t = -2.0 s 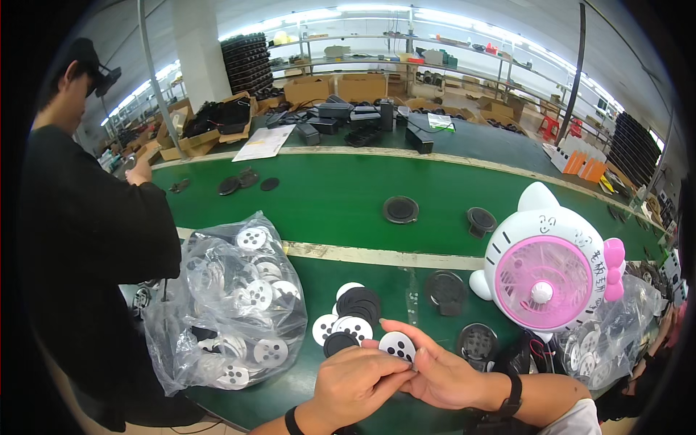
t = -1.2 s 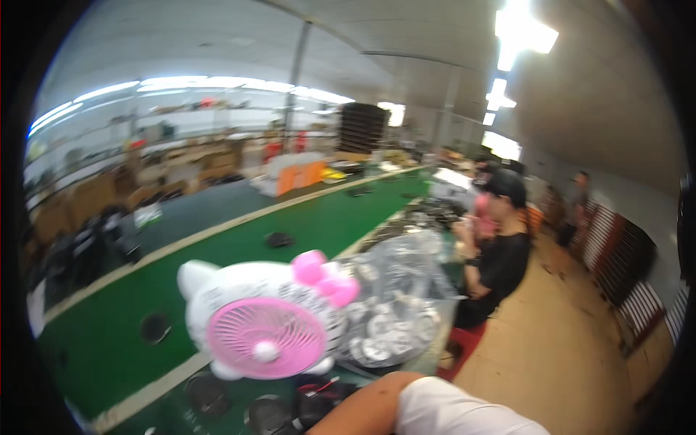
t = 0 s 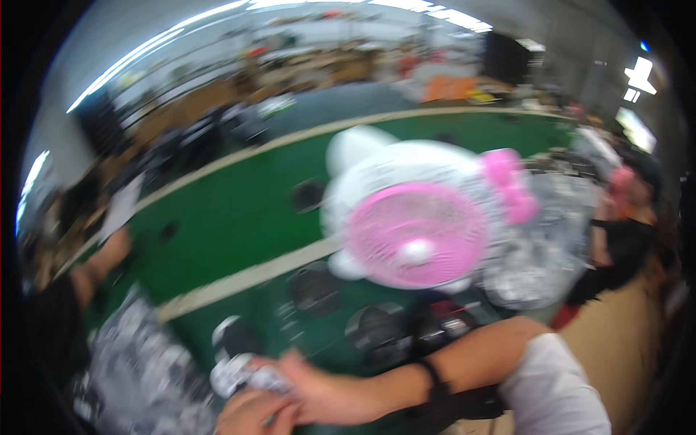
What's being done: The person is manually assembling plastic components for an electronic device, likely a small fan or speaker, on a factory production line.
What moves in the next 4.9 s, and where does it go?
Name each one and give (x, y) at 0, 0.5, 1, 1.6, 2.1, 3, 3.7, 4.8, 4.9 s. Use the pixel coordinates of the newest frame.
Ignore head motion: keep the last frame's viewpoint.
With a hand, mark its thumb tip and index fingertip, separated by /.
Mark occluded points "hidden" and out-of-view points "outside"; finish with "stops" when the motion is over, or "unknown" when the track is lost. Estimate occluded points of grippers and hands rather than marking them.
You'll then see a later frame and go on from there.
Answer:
black perforated adhesive disc: (269, 381) (283, 380) (286, 379) (289, 375) (295, 382) (298, 313) (306, 293) (321, 423) (323, 425)
white round backing paper: (269, 381) (283, 380) (286, 379) (289, 375) (295, 382) (246, 378) hidden hidden hidden
left hand: (286, 410)/(275, 396) (306, 400)/(294, 397) (312, 406)/(303, 397) (303, 399)/(282, 410) (286, 391)/(270, 384) (254, 389)/(254, 388) (418, 397)/(435, 381) outside/(304, 428) outside/(307, 432)
right hand: (284, 349)/(243, 369) (314, 329)/(269, 360) (328, 333)/(275, 354) (299, 392)/(274, 348) (309, 400)/(278, 349) (316, 314)/(271, 283) (317, 271)/(279, 269) (334, 418)/(299, 406) (335, 419)/(302, 408)

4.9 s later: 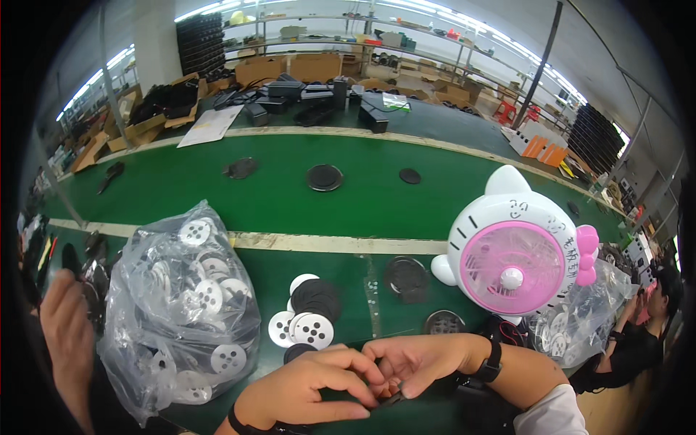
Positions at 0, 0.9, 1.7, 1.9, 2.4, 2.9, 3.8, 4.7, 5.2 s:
black perforated adhesive disc: (388, 400) (323, 325) (301, 339) (319, 344) (315, 343) (310, 330) (298, 336) (371, 369) (378, 372)
smoky round plastic cover: (405, 277) (400, 289) (409, 326) (413, 346) (420, 341) (415, 325) (420, 309) (415, 364) (414, 364)
left hand: (364, 417)/(374, 403) (295, 327)/(308, 327) (260, 347)/(283, 310) (297, 360)/(291, 308) (274, 342)/(309, 311) (271, 316)/(319, 310) (251, 332)/(295, 310) (356, 391)/(339, 359) (364, 394)/(347, 358)
right hand: (405, 396)/(363, 380) (399, 304)/(407, 289) (455, 285)/(386, 268) (437, 380)/(372, 307) (460, 312)/(366, 305) (470, 267)/(386, 275) (408, 363)/(406, 259) (412, 433)/(371, 311) (407, 431)/(371, 318)

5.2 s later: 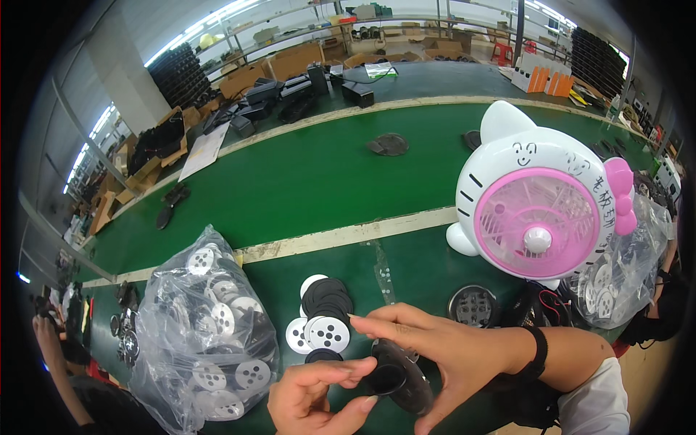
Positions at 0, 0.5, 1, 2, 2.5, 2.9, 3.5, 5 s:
black perforated adhesive disc: (383, 378) (392, 376) (375, 375) (389, 346) (399, 358) (409, 365) (396, 358) hidden
smoky round plastic cover: (406, 377) (403, 372) (381, 372) (390, 342) (398, 354) (408, 363) (396, 356) hidden
left hand: (371, 401)/(343, 369) (401, 409)/(368, 368) (402, 407)/(369, 365) (366, 355)/(345, 356) (359, 355)/(307, 326) (334, 357)/(339, 347) (399, 385)/(367, 333) (366, 367)/(354, 357)
right hand: outside/(357, 325) outside/(356, 319) (388, 427)/(347, 326) (396, 357)/(372, 320) (396, 367)/(368, 335) (407, 351)/(383, 336) (397, 342)/(377, 336) (381, 373)/(371, 355)

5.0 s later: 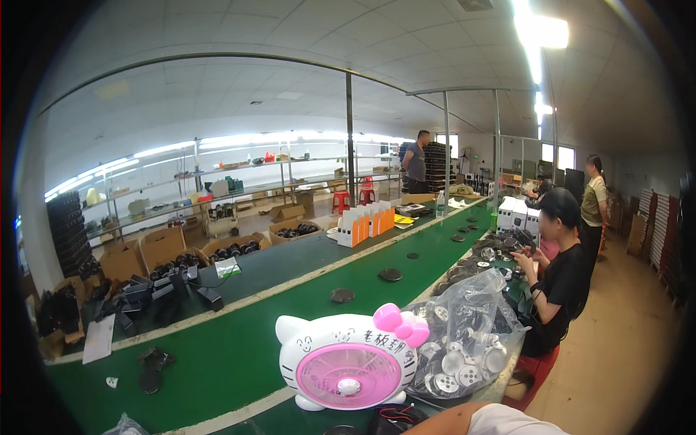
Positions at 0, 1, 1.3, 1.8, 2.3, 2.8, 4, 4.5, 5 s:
black perforated adhesive disc: hidden hidden outside outside outside (172, 348) stops
smoky round plastic cover: hidden hidden outside outside outside (172, 348) stops
left hand: outside outside outside outside outside (207, 427)/(187, 419) outside outside outside
right hand: outside outside outside outside outside outside/(269, 423) outside/(296, 429) (280, 427)/(283, 425) outside

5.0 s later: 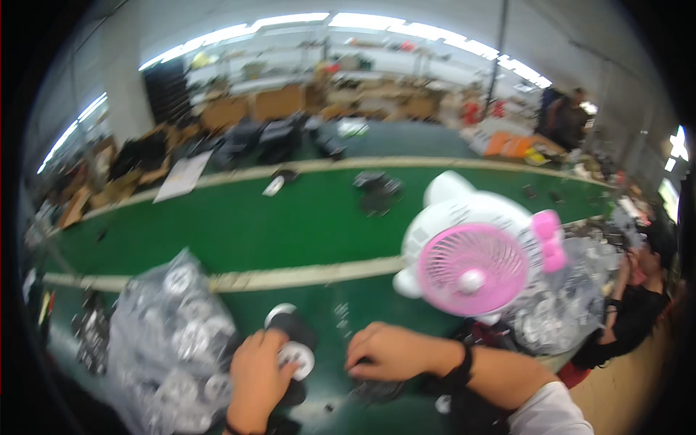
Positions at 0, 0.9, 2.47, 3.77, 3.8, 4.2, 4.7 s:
left hand: (297, 366)/(284, 348) (325, 377)/(319, 369) (341, 382)/(328, 376) (337, 385)/(327, 374) (337, 385)/(327, 374) (337, 383)/(326, 372) (341, 384)/(333, 371)
right hand: (358, 373)/(355, 369) (321, 362)/(304, 382) (339, 373)/(315, 353) (338, 375)/(309, 350) (337, 375)/(309, 350) (336, 374)/(311, 347) (336, 374)/(314, 344)

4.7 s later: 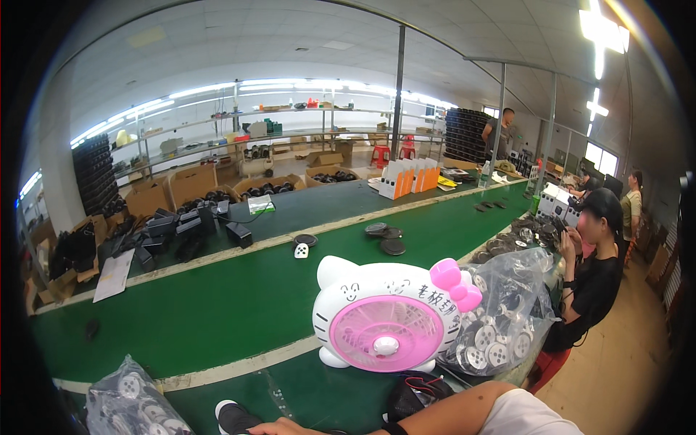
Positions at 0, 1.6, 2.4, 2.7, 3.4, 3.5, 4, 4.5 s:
black perforated adhesive disc: hidden hidden hidden hidden (321, 374) (321, 377) (302, 413) outside
left hand: outside outside outside outside outside outside outside/(274, 432) outside/(293, 429)
right hand: outside/(256, 432) outside/(255, 434) (289, 383)/(266, 377) (293, 385)/(267, 385) (343, 337)/(293, 354) (340, 336)/(290, 358) (302, 399)/(279, 380) outside/(263, 417)

